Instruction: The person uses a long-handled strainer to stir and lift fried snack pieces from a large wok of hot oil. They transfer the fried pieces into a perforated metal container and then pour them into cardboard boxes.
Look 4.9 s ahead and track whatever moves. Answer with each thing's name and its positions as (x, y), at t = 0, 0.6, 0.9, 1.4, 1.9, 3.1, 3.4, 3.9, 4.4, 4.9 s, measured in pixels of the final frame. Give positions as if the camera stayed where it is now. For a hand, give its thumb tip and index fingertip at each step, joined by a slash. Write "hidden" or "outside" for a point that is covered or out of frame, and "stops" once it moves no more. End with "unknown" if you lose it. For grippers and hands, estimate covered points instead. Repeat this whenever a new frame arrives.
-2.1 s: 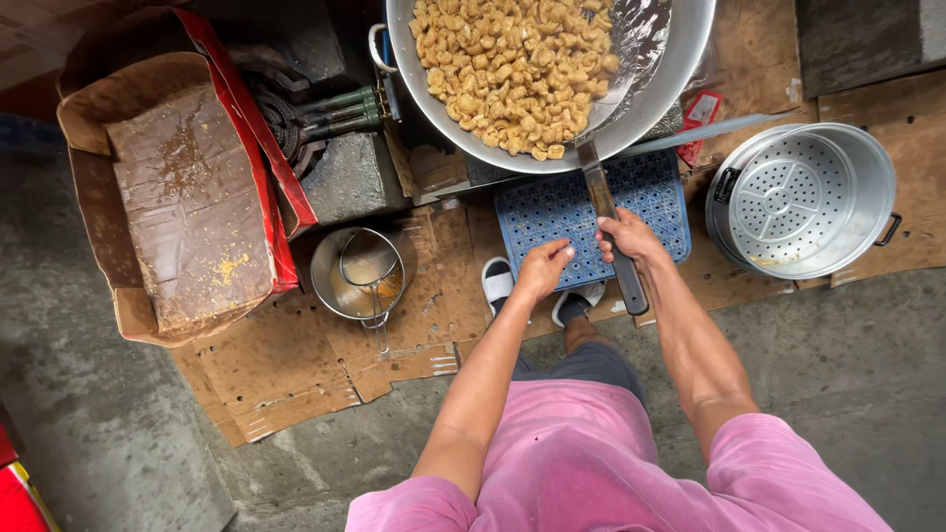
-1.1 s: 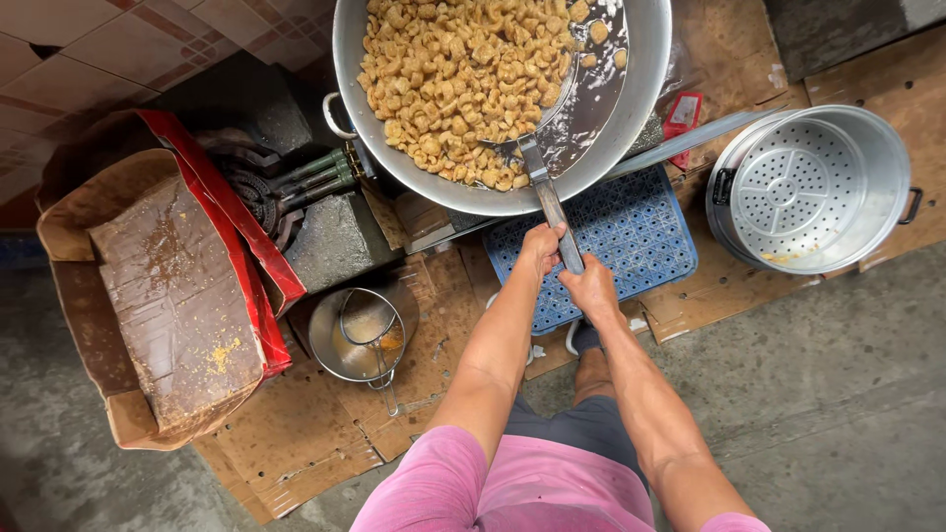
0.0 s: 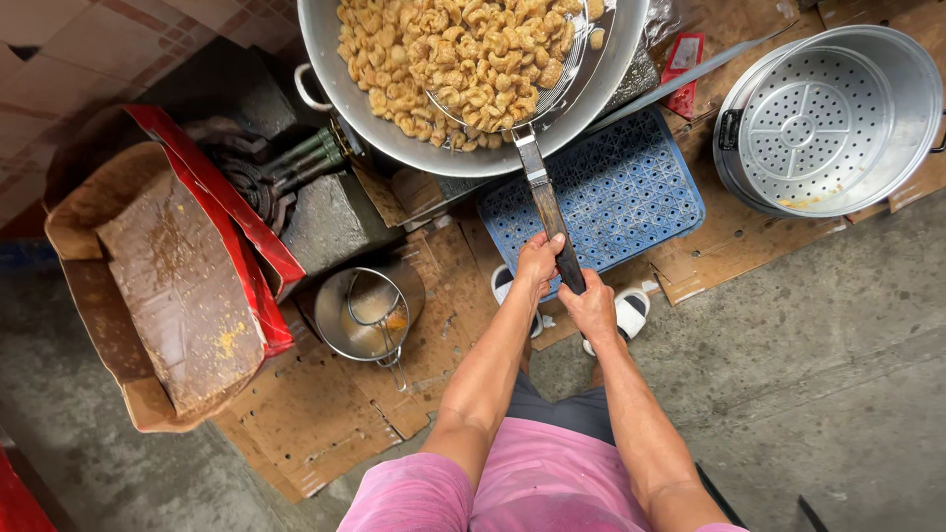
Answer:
long-handled wire strainer: (526, 145) (528, 180) (514, 177) (519, 181) (519, 176) (516, 182) stops
left hand: (561, 236)/(564, 237) (558, 268)/(559, 265) (545, 268)/(539, 256) (535, 238)/(534, 236) (535, 236)/(539, 241) (533, 247)/(520, 247) (533, 248)/(512, 248) stops
right hand: (561, 284)/(571, 279) (558, 315)/(571, 306) (542, 319)/(543, 308) (540, 317)/(549, 319) (539, 313)/(548, 315) (538, 323)/(545, 327) stops

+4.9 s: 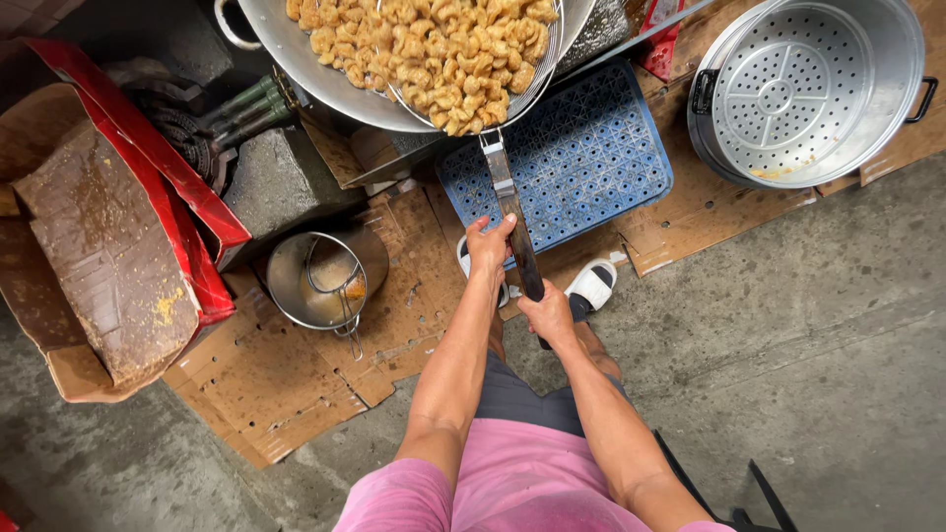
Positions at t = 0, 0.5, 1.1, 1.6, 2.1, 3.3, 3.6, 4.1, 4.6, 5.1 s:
long-handled wire strainer: (492, 148) (491, 147) (493, 145) (536, 136) (719, 160) (810, 208) (824, 209) (774, 84) outside (566, 29)
left hand: (512, 217)/(488, 216) (510, 217)/(484, 217) (509, 218)/(484, 218) (540, 216)/(519, 215) (686, 225)/(661, 217) (775, 250)/(766, 246) (772, 264)/(759, 248) (733, 215)/(717, 176) (630, 165)/(596, 122) (578, 194)/(547, 164)
right hand: (522, 298)/(525, 295) (519, 298)/(523, 295) (519, 298)/(524, 297) (539, 297)/(544, 299) (655, 295)/(656, 293) (750, 290)/(774, 287) (753, 288)/(759, 289) (708, 260)/(723, 247) (679, 99)/(699, 84) (713, 167)/(725, 142)

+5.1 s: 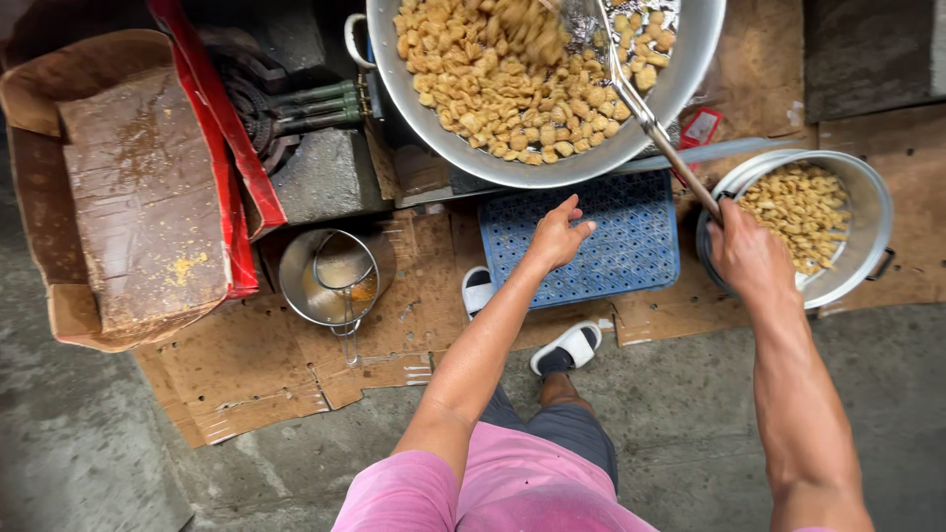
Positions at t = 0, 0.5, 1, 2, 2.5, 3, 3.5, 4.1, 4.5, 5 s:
long-handled wire strainer: (627, 89) (724, 110) (566, 165) (555, 159) (564, 203) stops
left hand: (593, 226)/(572, 194) (643, 258)/(623, 232) (588, 248)/(578, 246) (563, 248)/(562, 246) (568, 287)/(560, 277) (570, 268)/(573, 268) (566, 278)/(568, 277) stops
right hand: (712, 232)/(726, 216) (714, 263)/(731, 261) (578, 278)/(583, 275) (556, 289)/(561, 286) (561, 337)/(568, 330) (564, 332)/(573, 335) (562, 342)/(569, 344) stops

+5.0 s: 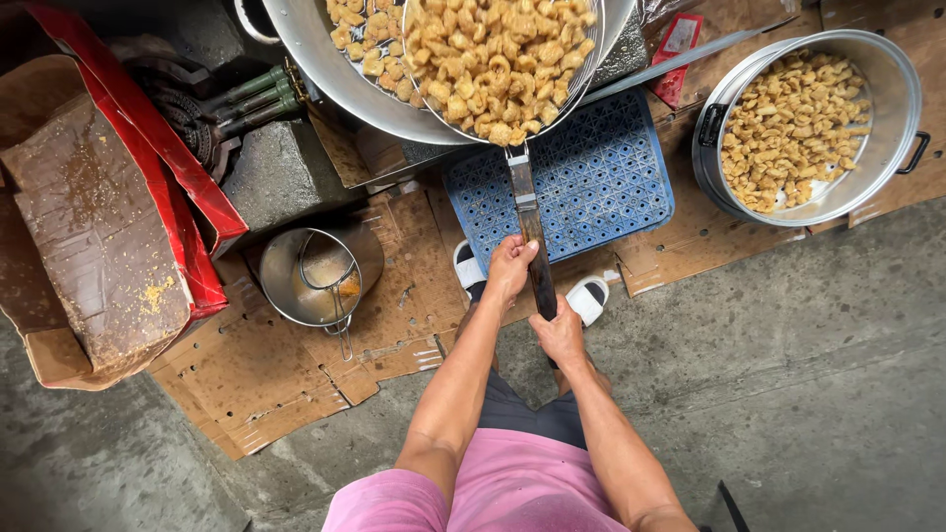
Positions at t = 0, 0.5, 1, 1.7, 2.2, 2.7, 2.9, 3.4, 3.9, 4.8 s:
long-handled wire strainer: (517, 158) (521, 164) (586, 153) (811, 232) (842, 248) (862, 258) (873, 251) (798, 87) outside (746, 17)
left hand: (534, 244)/(533, 241) (536, 243)/(537, 241) (583, 241)/(580, 237) (760, 289)/(752, 288) (810, 300)/(797, 296) (822, 305)/(808, 298) (832, 314)/(809, 290) (770, 244)/(742, 186) (585, 221)/(556, 184) (603, 227)/(583, 201)
right hand: (534, 314)/(543, 313) (538, 315)/(545, 311) (575, 314)/(581, 311) (737, 332)/(741, 335) (777, 326)/(790, 325) (790, 329)/(814, 324) (782, 337)/(781, 332) (751, 257)/(763, 235) (663, 110)/(672, 82) (755, 194)/(778, 167)

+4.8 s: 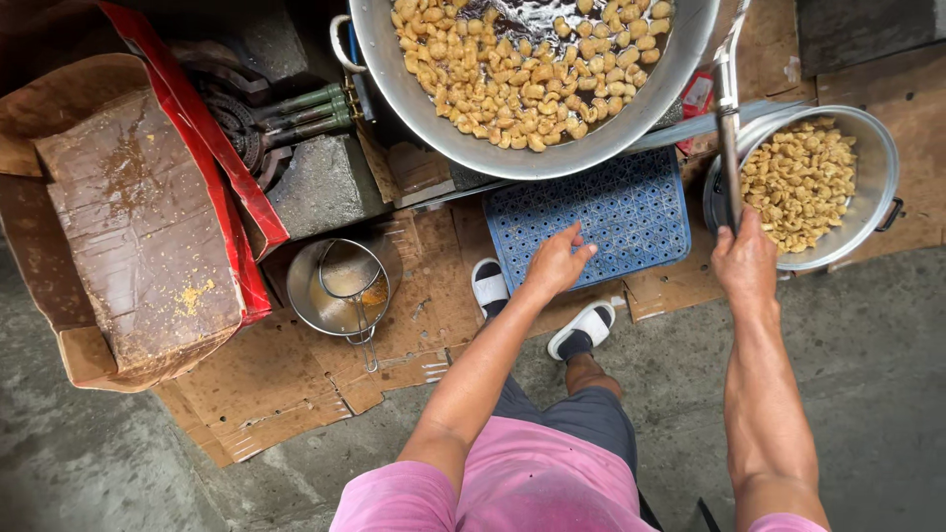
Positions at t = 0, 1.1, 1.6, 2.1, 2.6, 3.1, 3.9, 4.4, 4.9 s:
long-handled wire strainer: (726, 81) (500, 87) (559, 165) (555, 189) (561, 194) (567, 192) (577, 202) (581, 200) (691, 227)
left hand: (593, 249)/(576, 223) (519, 213)/(498, 204) (573, 248)/(571, 244) (568, 261)/(568, 254) (575, 266)/(577, 262) (577, 271)/(580, 264) (584, 276)/(586, 270) (589, 282)/(590, 278) (668, 303)/(669, 297)
right hand: (724, 231)/(744, 209) (537, 220)/(535, 217) (576, 312)/(577, 301) (573, 323)/(580, 318) (580, 327)/(588, 328) (582, 330)/(591, 333) (585, 334)/(593, 331) (590, 341)/(598, 341) (645, 354)/(650, 350)

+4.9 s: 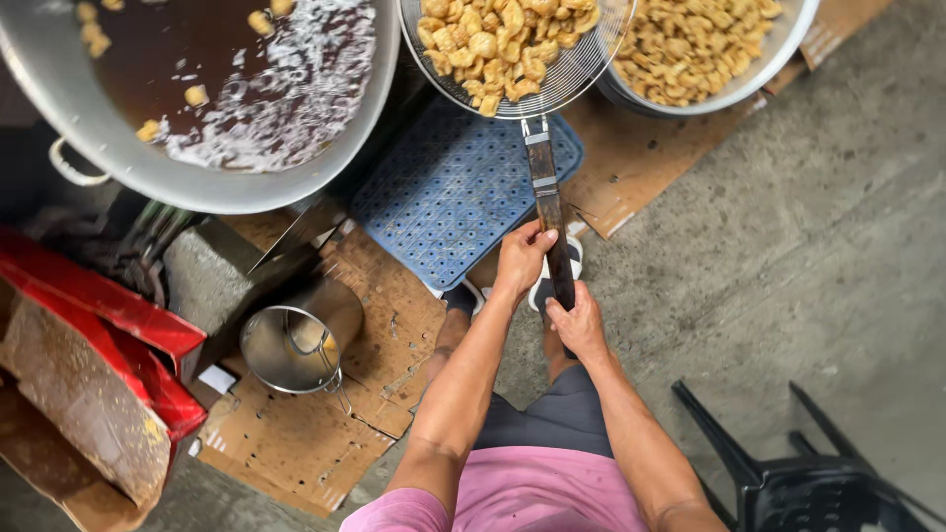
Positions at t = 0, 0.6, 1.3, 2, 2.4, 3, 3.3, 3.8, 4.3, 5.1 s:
long-handled wire strainer: (537, 140) (756, 122) (772, 138) (594, 30) outside outside (224, 28) outside (383, 51) (247, 153)
left hand: (554, 234)/(557, 225) (737, 206)/(722, 192) (750, 197)/(746, 181) (615, 187)/(578, 147) (417, 202)/(391, 175) (373, 233)/(356, 212) (373, 224)/(359, 204) (385, 226)/(371, 203) (393, 236)/(383, 216) (365, 279)/(358, 265)
right hand: (548, 300)/(558, 292) (709, 242)/(722, 240) (728, 239)/(756, 219) (602, 219)/(612, 196) (510, 68)/(517, 30) (356, 8)/outside (405, 16)/outside outside (530, 127)/(536, 72) (354, 258)/(356, 253)

